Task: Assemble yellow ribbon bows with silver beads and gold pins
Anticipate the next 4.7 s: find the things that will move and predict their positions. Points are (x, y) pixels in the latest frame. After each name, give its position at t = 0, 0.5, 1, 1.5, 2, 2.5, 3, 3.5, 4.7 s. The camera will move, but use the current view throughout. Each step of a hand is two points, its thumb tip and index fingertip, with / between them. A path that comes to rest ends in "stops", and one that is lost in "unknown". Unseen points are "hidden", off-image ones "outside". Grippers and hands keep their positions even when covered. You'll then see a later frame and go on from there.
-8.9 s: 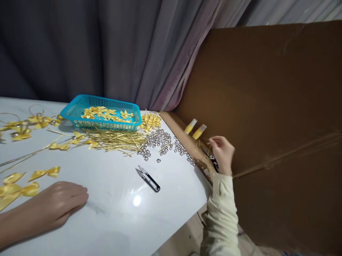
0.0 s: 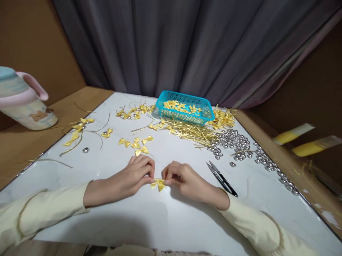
yellow ribbon bow: (158, 183) (157, 184) (156, 184) (156, 185) (158, 192) (175, 172) (196, 167) (187, 159) (188, 163)
left hand: (153, 177)/(150, 181) (154, 178)/(149, 181) (153, 175)/(150, 180) (154, 175)/(149, 180) (155, 180)/(150, 186) (170, 163)/(166, 168) (193, 175)/(192, 159) (193, 158)/(183, 172) (193, 161)/(186, 173)
right hand: (166, 181)/(169, 187) (166, 182)/(168, 190) (163, 182)/(166, 188) (164, 184)/(165, 190) (170, 189)/(167, 192) (184, 172)/(185, 174) (203, 171)/(205, 173) (219, 160)/(219, 165) (196, 164)/(194, 169)

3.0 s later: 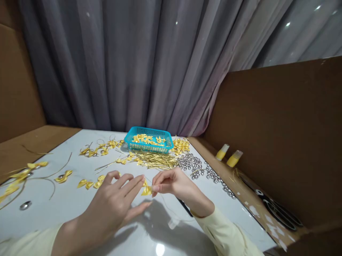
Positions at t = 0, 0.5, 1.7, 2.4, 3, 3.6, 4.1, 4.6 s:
yellow ribbon bow: (147, 188) (147, 185) (148, 189) (148, 191) (150, 196) stops
thin needle with gold thread: hidden hidden hidden (173, 184) (155, 207) stops
left hand: (147, 198)/(148, 184) (150, 183)/(144, 199) (151, 186)/(147, 200) (151, 187)/(147, 202) (151, 193)/(149, 209) (151, 192)/(144, 211) stops
right hand: (150, 190)/(155, 192) (162, 180)/(164, 184) (154, 188)/(152, 194) (177, 190)/(172, 195) (158, 214)/(154, 236) (156, 212)/(153, 234) (156, 213)/(153, 236) (156, 214)/(154, 237)

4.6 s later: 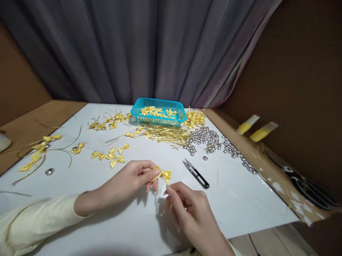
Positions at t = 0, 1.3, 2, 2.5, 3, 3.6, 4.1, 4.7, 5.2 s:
left hand: (163, 170)/(157, 185) (161, 169)/(154, 187) (162, 172)/(154, 190) (161, 173)/(158, 187) (161, 177)/(156, 190) (163, 171)/(160, 189) (163, 170)/(159, 189) (163, 170)/(161, 189) (163, 175)/(162, 193)
right hand: (168, 190)/(167, 209) (167, 189)/(162, 201) (168, 191)/(164, 202) (168, 192)/(161, 199) (167, 195)/(162, 202) (168, 186)/(163, 195) (169, 182)/(163, 190) (166, 182)/(160, 188) (166, 185)/(162, 196)

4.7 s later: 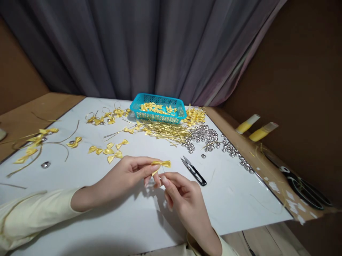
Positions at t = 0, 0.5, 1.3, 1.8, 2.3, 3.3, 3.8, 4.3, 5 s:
yellow ribbon bow: (161, 164) (163, 166) (160, 169) (159, 170) (159, 170) (158, 173) (159, 172) (160, 173) (162, 181)
thin needle with gold thread: (162, 171) (165, 172) (164, 179) (161, 178) (161, 178) (160, 180) (161, 180) (161, 180) (163, 185)
left hand: (160, 166)/(158, 184) (161, 170)/(159, 188) (160, 166)/(154, 189) (160, 166)/(154, 188) (154, 173)/(149, 190) (150, 180)/(156, 189) (150, 178)/(158, 186) (150, 180)/(162, 183) (154, 187)/(163, 192)
right hand: (163, 178)/(157, 184) (164, 181)/(158, 192) (163, 184)/(158, 198) (160, 182)/(158, 199) (159, 183)/(157, 201) (159, 185)/(160, 207) (160, 186)/(159, 201) (160, 185)/(157, 201) (162, 186)/(155, 199)

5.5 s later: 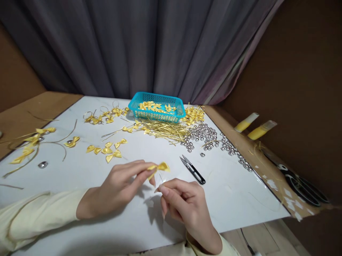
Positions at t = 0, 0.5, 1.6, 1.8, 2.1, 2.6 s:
yellow ribbon bow: (158, 168) (162, 177) (162, 190) stops
left hand: (151, 169)/(156, 174) (148, 180)/(164, 176) (154, 185)/(157, 193) (153, 194)/(155, 201) (155, 190)/(154, 197) (155, 189)/(159, 191)
right hand: (162, 186)/(157, 199) (178, 183)/(168, 186) (170, 189)/(166, 199) (170, 193)/(166, 208) (169, 194)/(166, 210) (169, 191)/(166, 202)

